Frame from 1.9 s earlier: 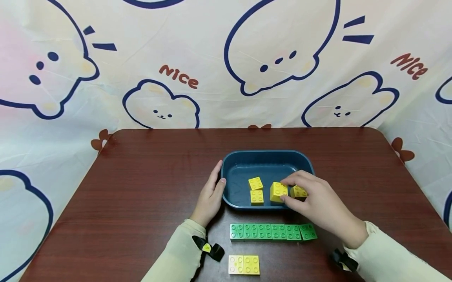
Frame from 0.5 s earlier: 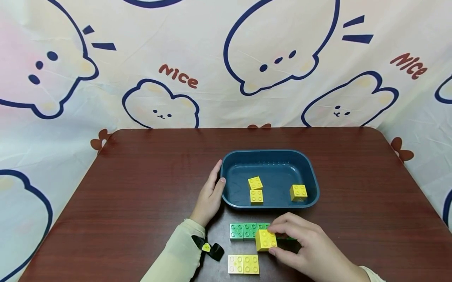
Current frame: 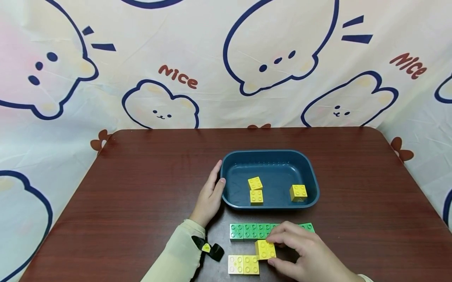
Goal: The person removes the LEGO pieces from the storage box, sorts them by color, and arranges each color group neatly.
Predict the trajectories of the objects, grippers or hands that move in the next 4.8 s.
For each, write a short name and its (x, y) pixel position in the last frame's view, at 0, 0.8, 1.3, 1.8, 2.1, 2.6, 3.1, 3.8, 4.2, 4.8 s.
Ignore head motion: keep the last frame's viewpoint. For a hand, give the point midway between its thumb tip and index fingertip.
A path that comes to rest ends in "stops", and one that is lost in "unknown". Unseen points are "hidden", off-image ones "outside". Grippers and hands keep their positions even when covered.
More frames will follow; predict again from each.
yellow LEGO brick: (266, 249) (269, 262) (269, 263) stops
right hand: (262, 253) (266, 265) (266, 266) (263, 267) (262, 268) (263, 269) (267, 261) (269, 226) (266, 212) (264, 195)

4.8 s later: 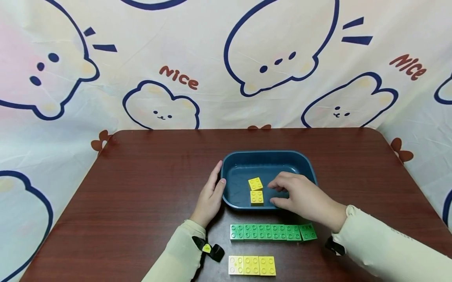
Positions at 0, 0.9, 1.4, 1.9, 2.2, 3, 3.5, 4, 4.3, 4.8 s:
yellow LEGO brick: (256, 184) (256, 184) (256, 184) (256, 184) (256, 185) (267, 185) (272, 189) (275, 198) (277, 204) (278, 223)
right hand: (264, 196) (257, 185) (254, 185) (253, 185) (254, 186) (265, 185) (271, 191) (274, 201) (277, 208) (279, 227)

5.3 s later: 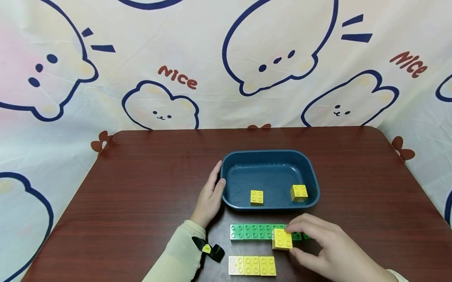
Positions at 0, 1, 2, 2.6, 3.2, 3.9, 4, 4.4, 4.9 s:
yellow LEGO brick: (282, 239) (283, 263) (284, 265) stops
right hand: (281, 242) (282, 266) (282, 269) (283, 261) (280, 235) (270, 209) (268, 206) (262, 200) (257, 198)

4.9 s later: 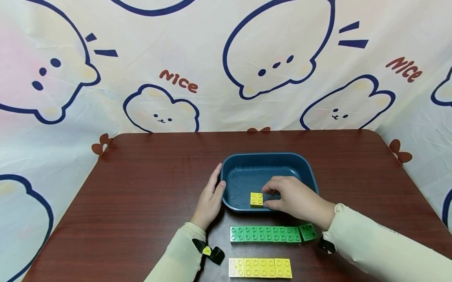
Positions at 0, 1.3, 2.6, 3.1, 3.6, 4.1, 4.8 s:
yellow LEGO brick: (256, 200) (259, 196) (277, 199) (285, 212) (294, 227) (304, 242) (303, 259)
right hand: (257, 200) (256, 197) (275, 200) (284, 215) (294, 230) (305, 246) (302, 263)

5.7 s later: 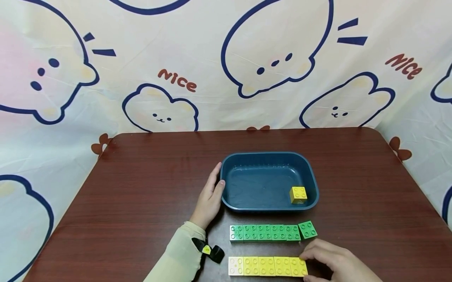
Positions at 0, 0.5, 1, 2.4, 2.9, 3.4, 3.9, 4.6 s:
yellow LEGO brick: (298, 194) (298, 194) (298, 194) (297, 194) (298, 193) (303, 190) (310, 185) (319, 202)
right hand: (297, 270) (304, 247) (310, 210) (295, 193) (294, 194) (300, 190) (308, 187) (320, 205)

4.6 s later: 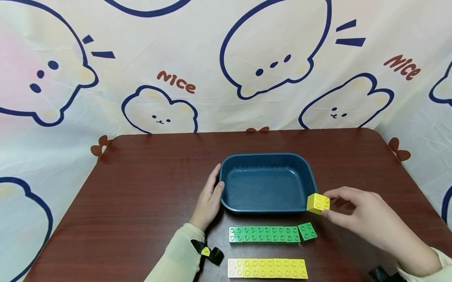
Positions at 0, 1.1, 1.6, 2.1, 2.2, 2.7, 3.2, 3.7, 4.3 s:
yellow LEGO brick: (318, 204) (319, 231) (319, 244) (317, 257) (316, 258) (315, 266) stops
right hand: (319, 206) (318, 233) (318, 248) (315, 261) (316, 263) (313, 270) (311, 270) (311, 246) (305, 230)

